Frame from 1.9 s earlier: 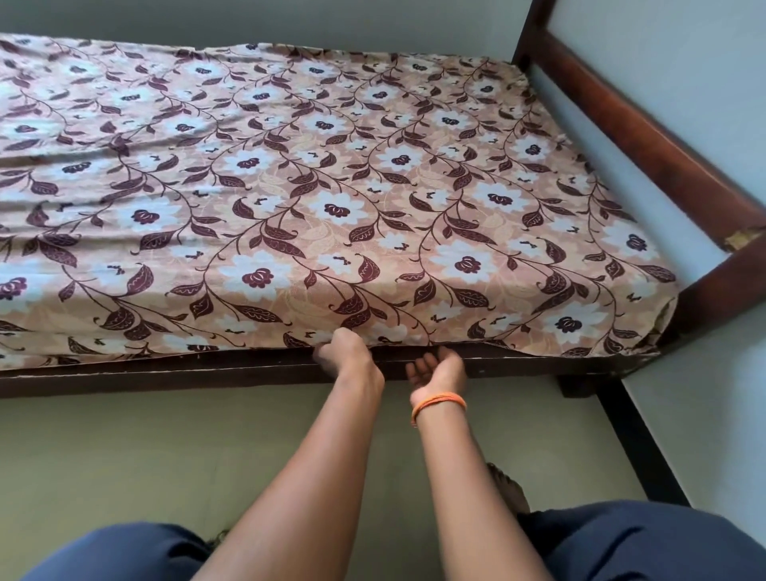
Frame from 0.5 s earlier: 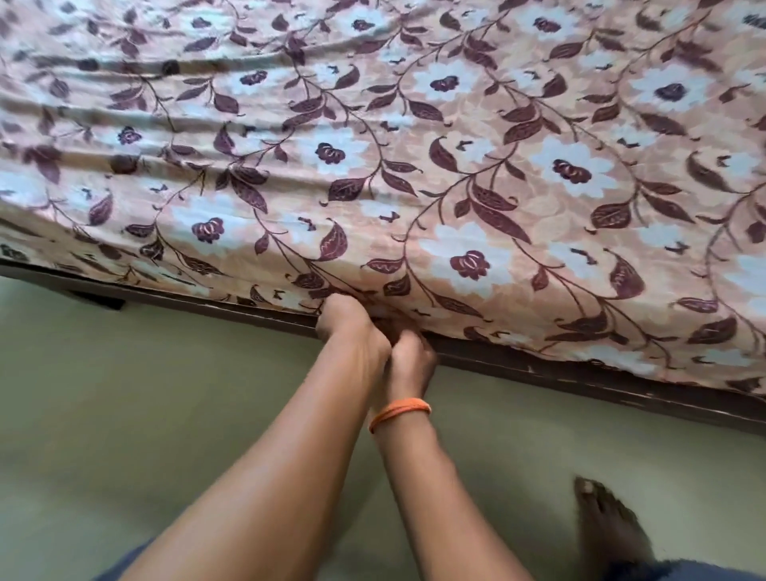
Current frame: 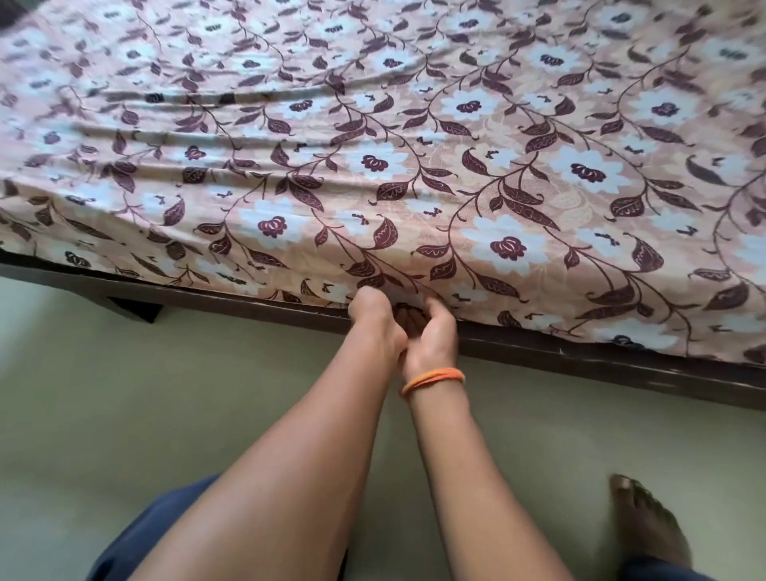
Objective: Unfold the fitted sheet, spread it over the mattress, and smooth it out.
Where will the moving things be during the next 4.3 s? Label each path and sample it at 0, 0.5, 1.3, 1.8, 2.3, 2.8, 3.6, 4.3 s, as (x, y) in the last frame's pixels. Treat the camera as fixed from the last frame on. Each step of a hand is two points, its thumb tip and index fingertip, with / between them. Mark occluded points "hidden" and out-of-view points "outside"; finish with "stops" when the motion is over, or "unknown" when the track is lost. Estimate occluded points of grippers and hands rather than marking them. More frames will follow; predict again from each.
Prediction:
pink floral fitted sheet: (395, 156) (358, 147) (261, 156) (258, 159) (252, 147) (240, 132) (106, 144) (43, 111)
left hand: (380, 297)/(396, 283) (339, 293)/(357, 284) (282, 305)/(294, 299) (259, 278)/(278, 266) (206, 273)/(208, 286) (201, 276)/(204, 269) (157, 272)/(159, 259) (69, 265)/(89, 271)
right hand: (418, 300)/(409, 294) (464, 299)/(422, 297) (328, 287)/(327, 299) (313, 277)/(307, 278) (289, 304)/(290, 305) (205, 299)/(217, 287) (130, 257)/(140, 269) (25, 261)/(45, 269)

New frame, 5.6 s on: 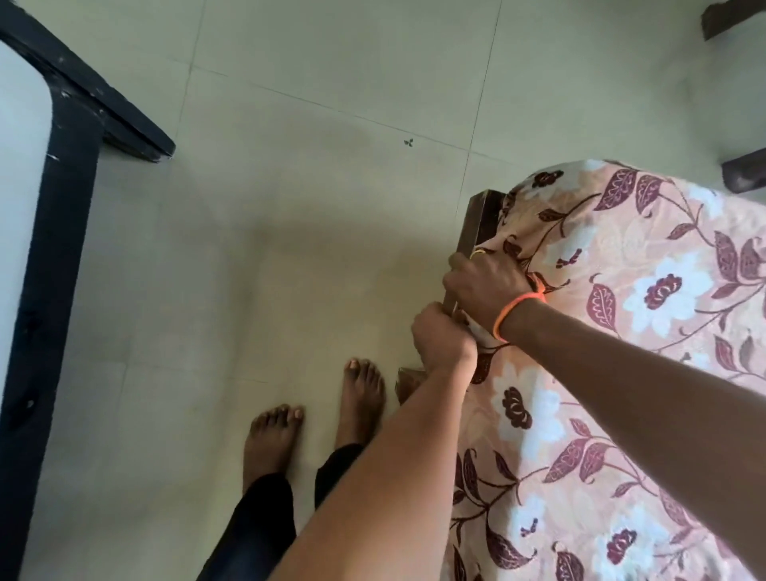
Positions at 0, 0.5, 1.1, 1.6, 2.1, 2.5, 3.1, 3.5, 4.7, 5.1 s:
pink floral fitted sheet: (610, 407) (625, 363) (628, 353) (622, 389) (609, 401) (620, 399) (612, 356) outside stops
left hand: (445, 317)/(444, 317) (374, 368)/(376, 368) (472, 353)/(478, 347) (497, 262)/(500, 249) (459, 251)/(466, 251) (500, 296)/(510, 306) (496, 290)/(484, 289) (615, 148)/(609, 170) unknown
right hand: (458, 277)/(457, 283) (458, 319)/(457, 317) (483, 319)/(474, 318) (508, 225)/(512, 231) (481, 218)/(480, 228) (504, 261)/(515, 248) (476, 231)/(462, 227) (703, 147)/(707, 134) outside outside

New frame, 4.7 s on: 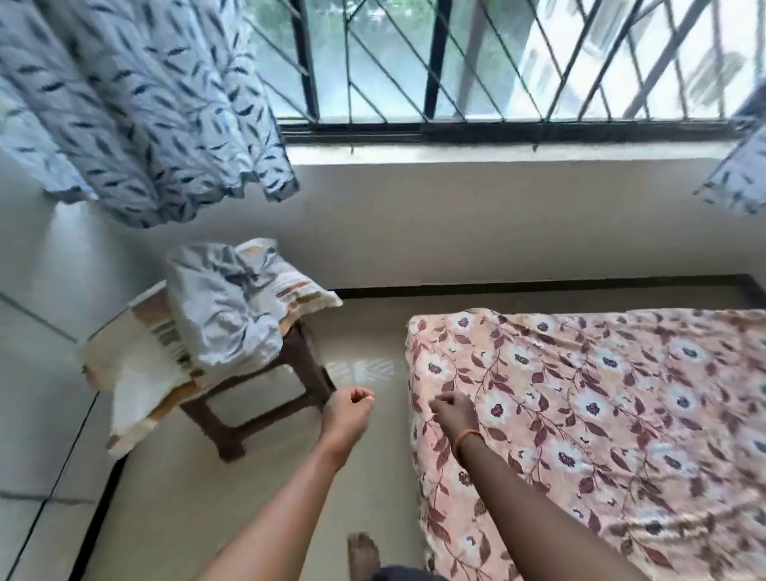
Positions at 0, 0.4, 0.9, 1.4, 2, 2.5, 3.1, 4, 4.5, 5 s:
pink floral fitted sheet: (598, 437) (598, 437) (598, 437) (619, 388) (590, 429) (601, 428) (645, 437) (720, 429) (749, 426) outside
left hand: (369, 399)/(376, 405) (425, 282)/(430, 285) (465, 220)/(470, 221) (479, 277)/(478, 283) (485, 318)/(485, 311) (504, 305)/(511, 304) (554, 322)/(554, 316) (624, 314)/(621, 312) (679, 315)/(686, 311) (706, 311)/(703, 312)
right hand: (427, 410)/(430, 406) (461, 311)/(460, 309) (489, 260)/(488, 258) (511, 296)/(506, 292) (512, 303)/(507, 308) (538, 297)/(535, 297) (587, 306)/(582, 309) (649, 301)/(643, 304) (712, 298)/(710, 303) (725, 301)/(718, 305)

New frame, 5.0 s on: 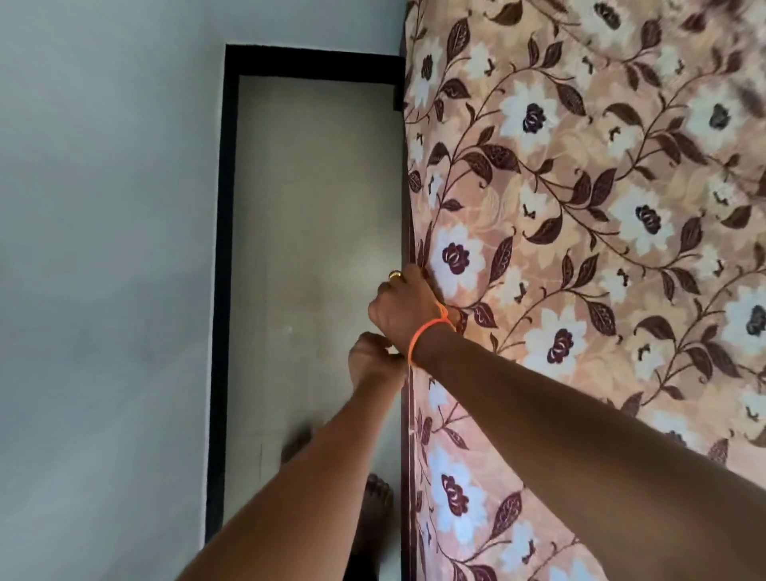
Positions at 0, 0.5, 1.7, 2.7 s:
pink floral fitted sheet: (592, 270) (547, 161) (531, 46) (533, 125)
left hand: (402, 350)/(399, 350) (418, 227)/(419, 238) (412, 110)/(412, 110) (420, 101)/(426, 118)
right hand: (392, 308)/(388, 309) (397, 192)/(401, 190) (397, 53)/(402, 60) (400, 91)/(385, 72)

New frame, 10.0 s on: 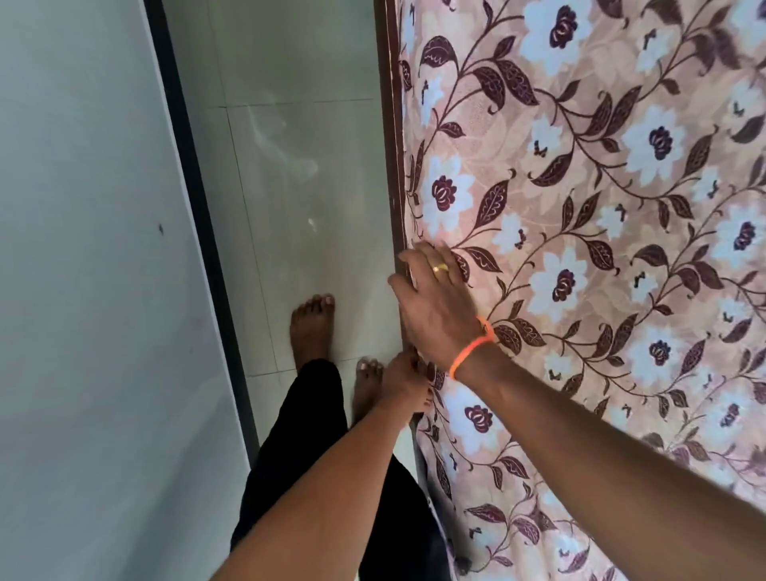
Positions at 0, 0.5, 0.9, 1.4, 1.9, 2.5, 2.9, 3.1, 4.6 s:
pink floral fitted sheet: (592, 270) (591, 372) (584, 387) (582, 421) (575, 444) (530, 473) (512, 498) (526, 495) (683, 505)
left hand: (416, 365)/(429, 366) (405, 371)/(412, 365) (429, 426)/(436, 415) (403, 426)/(403, 421) (428, 540)/(420, 508) (423, 517)/(423, 521) (423, 569)/(431, 559) (435, 576)/(444, 579) (477, 531)/(442, 496)
right hand: (423, 296)/(406, 285) (451, 376)/(461, 331) (447, 394)/(445, 362) (442, 428)/(430, 394) (441, 509)/(425, 481) (415, 508)/(410, 498) (409, 533)/(407, 523) (423, 560)/(422, 547) (512, 530)/(547, 481)

